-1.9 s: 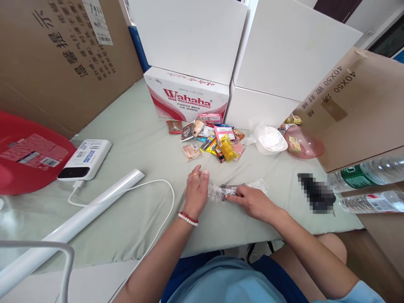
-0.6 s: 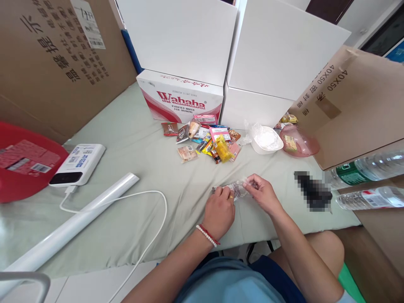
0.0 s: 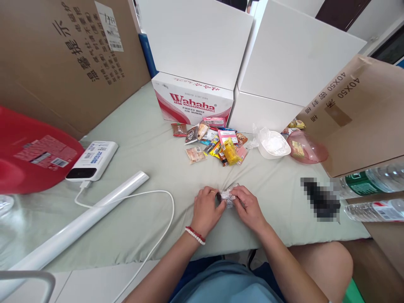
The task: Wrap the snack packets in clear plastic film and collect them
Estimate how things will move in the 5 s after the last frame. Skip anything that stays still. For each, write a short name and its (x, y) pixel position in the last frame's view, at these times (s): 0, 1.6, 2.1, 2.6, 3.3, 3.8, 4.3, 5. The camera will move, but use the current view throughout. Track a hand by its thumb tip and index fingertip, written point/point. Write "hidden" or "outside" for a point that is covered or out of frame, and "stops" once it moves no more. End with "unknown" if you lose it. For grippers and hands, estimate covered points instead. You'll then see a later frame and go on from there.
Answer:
dark snack packet wrapped in clear film: (227, 197) hidden hidden (307, 151) stops
clear plastic film sheet: hidden hidden hidden (253, 145) (243, 197) (249, 190) (237, 199) (252, 223)

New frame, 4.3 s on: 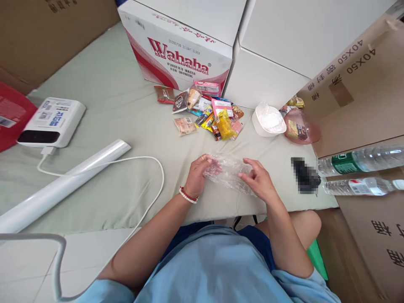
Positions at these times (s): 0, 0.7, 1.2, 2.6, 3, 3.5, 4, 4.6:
clear plastic film sheet: (229, 173) (241, 195) (233, 188) (222, 182) (225, 182) (219, 181) stops
small pale pink snack packet: (237, 128) (237, 128) (237, 128) (237, 128) (237, 128) (241, 138) (246, 151) (245, 144)
left hand: (214, 159)/(216, 162) (223, 159)/(219, 165) (221, 177)/(213, 183) (212, 172)/(207, 156) (213, 162)/(207, 151) (212, 163)/(212, 152) stops
right hand: (240, 174)/(241, 163) (257, 191)/(249, 189) (258, 188)/(252, 188) (233, 178)/(236, 161) (244, 173)/(245, 160) (237, 132)/(228, 121) (247, 152)/(250, 155) (224, 126)/(227, 114)

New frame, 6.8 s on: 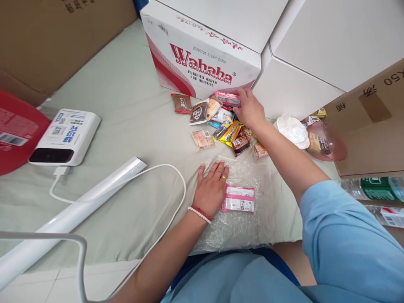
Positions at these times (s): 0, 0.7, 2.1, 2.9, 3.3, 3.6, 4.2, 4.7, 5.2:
clear plastic film sheet: (236, 206) (236, 206) (236, 206) (238, 207) (235, 190) (231, 189) (238, 190) (235, 187) (235, 192)
pink and white snack packet: (228, 99) (240, 195) (237, 189) (237, 189) (237, 189) (237, 189) (231, 189) (241, 189) (237, 190)
left hand: (223, 181)/(229, 168) (221, 180)/(228, 168) (221, 183)/(226, 175) (207, 236)/(222, 227) (200, 197)/(197, 199) (199, 196)/(196, 193) (225, 223)/(236, 217) (234, 207)/(238, 199) (235, 208)/(239, 199)
right hand: (235, 107)/(236, 97) (252, 195)/(250, 185) (257, 228)/(254, 208) (275, 236)/(265, 235) (267, 192)/(264, 192) (265, 185)/(262, 182) (242, 205)/(234, 198) (237, 168)/(236, 160) (250, 191)/(248, 194)

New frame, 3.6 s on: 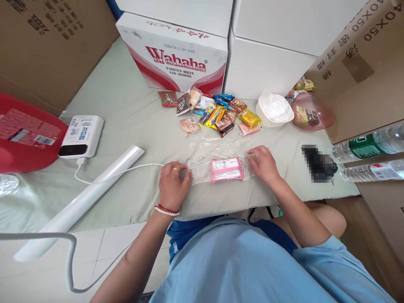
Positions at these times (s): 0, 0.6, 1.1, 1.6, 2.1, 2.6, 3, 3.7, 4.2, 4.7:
clear plastic film sheet: (218, 164) (221, 161) (223, 162) (220, 164) (225, 170) (229, 169) (237, 169) (236, 171) (221, 168) (222, 172)
left hand: (189, 170)/(188, 170) (207, 184)/(215, 177) (220, 177)/(225, 171) (221, 177)/(226, 172) (198, 169)/(203, 165) (204, 168)/(201, 167) (224, 167)/(225, 170) (230, 182)/(232, 168) (221, 181)/(229, 167) (223, 174)/(218, 167)
right hand: (250, 157)/(247, 155) (228, 174)/(221, 170) (225, 147)/(224, 141) (232, 161)/(230, 164) (225, 184)/(218, 175) (224, 187)/(216, 178) (225, 187)/(217, 182) (251, 164)/(254, 167) (227, 164)/(226, 166) (231, 168)/(231, 166)

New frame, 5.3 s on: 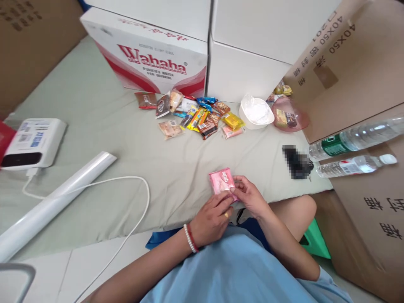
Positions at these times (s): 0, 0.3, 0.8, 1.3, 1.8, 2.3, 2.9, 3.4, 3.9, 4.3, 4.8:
clear plastic film sheet: (223, 183) (279, 135) (280, 111) stops
clear plastic film sheet: hidden hidden hidden hidden (252, 110) (232, 166) (213, 180) (208, 181) (205, 187) (197, 178) (185, 179)
pink and white snack packet: (223, 183) (279, 135) (280, 111) stops
left hand: (227, 213)/(235, 211) (189, 202)/(193, 197) (189, 200)/(194, 197) (189, 200)/(193, 197) (189, 200)/(193, 197) (200, 190)/(204, 186) (196, 183)/(194, 184) (173, 175)/(171, 181) (171, 175)/(169, 181) (160, 168)/(158, 177) (142, 162)/(145, 173)
right hand: (230, 187)/(230, 180) (284, 137)/(286, 132) (284, 109)/(284, 109) unknown

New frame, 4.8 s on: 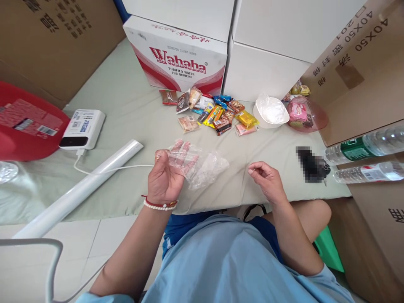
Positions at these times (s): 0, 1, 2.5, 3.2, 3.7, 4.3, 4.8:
clear plastic film sheet: (202, 167) (212, 173) (220, 177) (226, 177) (222, 184) (219, 175) (219, 175)
brown nut snack packet: (223, 125) (223, 125) (223, 125) (223, 125) (223, 125) (227, 127) (230, 118)
left hand: (167, 148)/(169, 158) (197, 162)/(192, 167) (169, 178)/(160, 176) (202, 187)/(202, 171) (202, 180)/(203, 163) (204, 185)/(205, 168) (203, 184)/(205, 168)
right hand: (247, 171)/(246, 169) (220, 183)/(230, 157) (275, 172)/(270, 170) (263, 163)/(260, 156) (256, 206)/(249, 204) (225, 129)/(226, 125) (226, 113)/(235, 115)

